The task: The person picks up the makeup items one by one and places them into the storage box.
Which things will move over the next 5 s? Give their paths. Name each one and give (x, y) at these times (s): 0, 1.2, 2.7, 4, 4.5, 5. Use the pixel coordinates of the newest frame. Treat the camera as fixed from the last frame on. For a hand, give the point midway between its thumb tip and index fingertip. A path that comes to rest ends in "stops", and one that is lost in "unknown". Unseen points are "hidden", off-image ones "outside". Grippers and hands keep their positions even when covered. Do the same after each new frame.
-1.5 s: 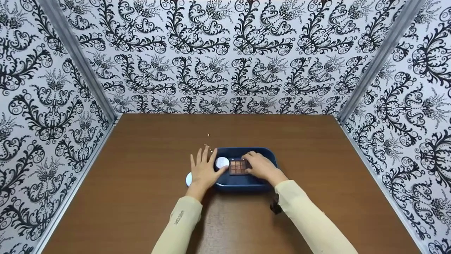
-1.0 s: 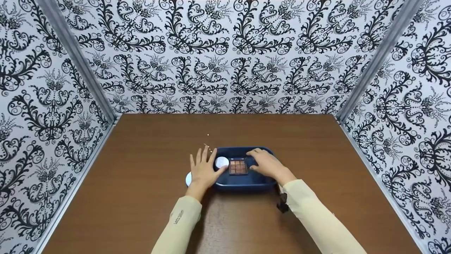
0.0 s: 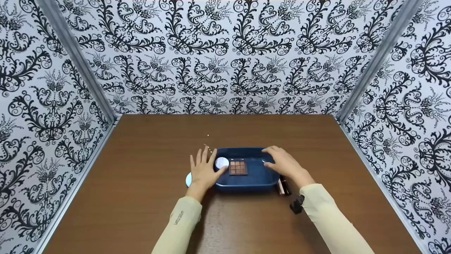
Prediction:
black mascara tube: (285, 186) (285, 186) (285, 186) (286, 185) (288, 182) (289, 176)
right hand: (264, 159) (278, 164) (285, 178) (284, 181) (285, 178) (286, 172)

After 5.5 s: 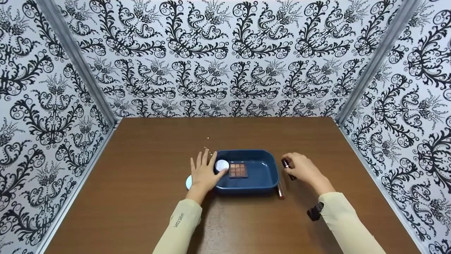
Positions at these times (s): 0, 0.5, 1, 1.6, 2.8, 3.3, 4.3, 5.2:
black mascara tube: (288, 169) (281, 163) (272, 161) (266, 162) (258, 164) (255, 165) (253, 167) (250, 168)
right hand: (286, 165) (277, 159) (268, 158) (263, 159) (254, 161) (251, 164) (249, 166) (247, 166)

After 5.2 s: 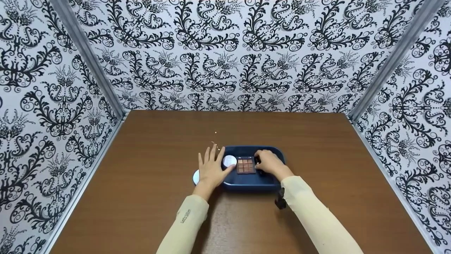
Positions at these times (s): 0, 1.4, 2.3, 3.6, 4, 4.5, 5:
right hand: (255, 163) (263, 159) (272, 156) (289, 162) (290, 165) (291, 168) (291, 172)

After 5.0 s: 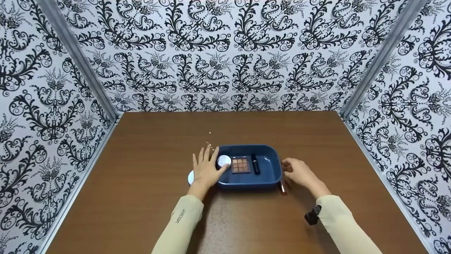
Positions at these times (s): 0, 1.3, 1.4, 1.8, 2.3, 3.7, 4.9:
rose-gold lipstick tube: (283, 186) (282, 185) (282, 185) (283, 184) (284, 183) (289, 171) (281, 157)
right hand: (285, 170) (284, 178) (283, 179) (283, 180) (283, 181) (288, 168) (279, 154)

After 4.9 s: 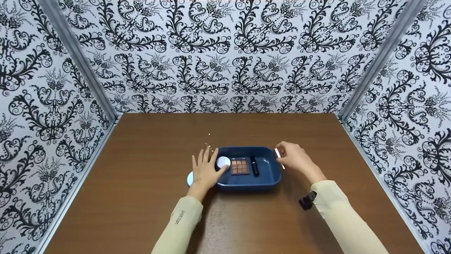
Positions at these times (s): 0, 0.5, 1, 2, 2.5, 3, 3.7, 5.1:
rose-gold lipstick tube: (280, 159) (275, 158) (270, 158) (265, 161) (263, 161) (262, 162) (257, 165) (257, 165)
right hand: (278, 156) (273, 155) (269, 156) (263, 158) (262, 158) (261, 160) (257, 165) (264, 157)

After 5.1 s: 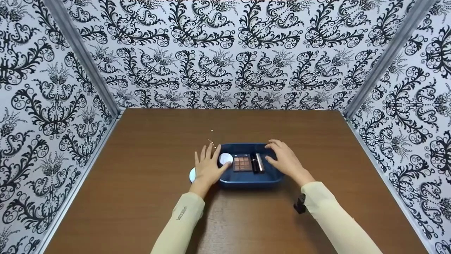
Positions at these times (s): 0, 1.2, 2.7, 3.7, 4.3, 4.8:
round pale blue compact: (196, 175) (196, 175) (196, 175) (196, 175) (206, 175) (204, 170)

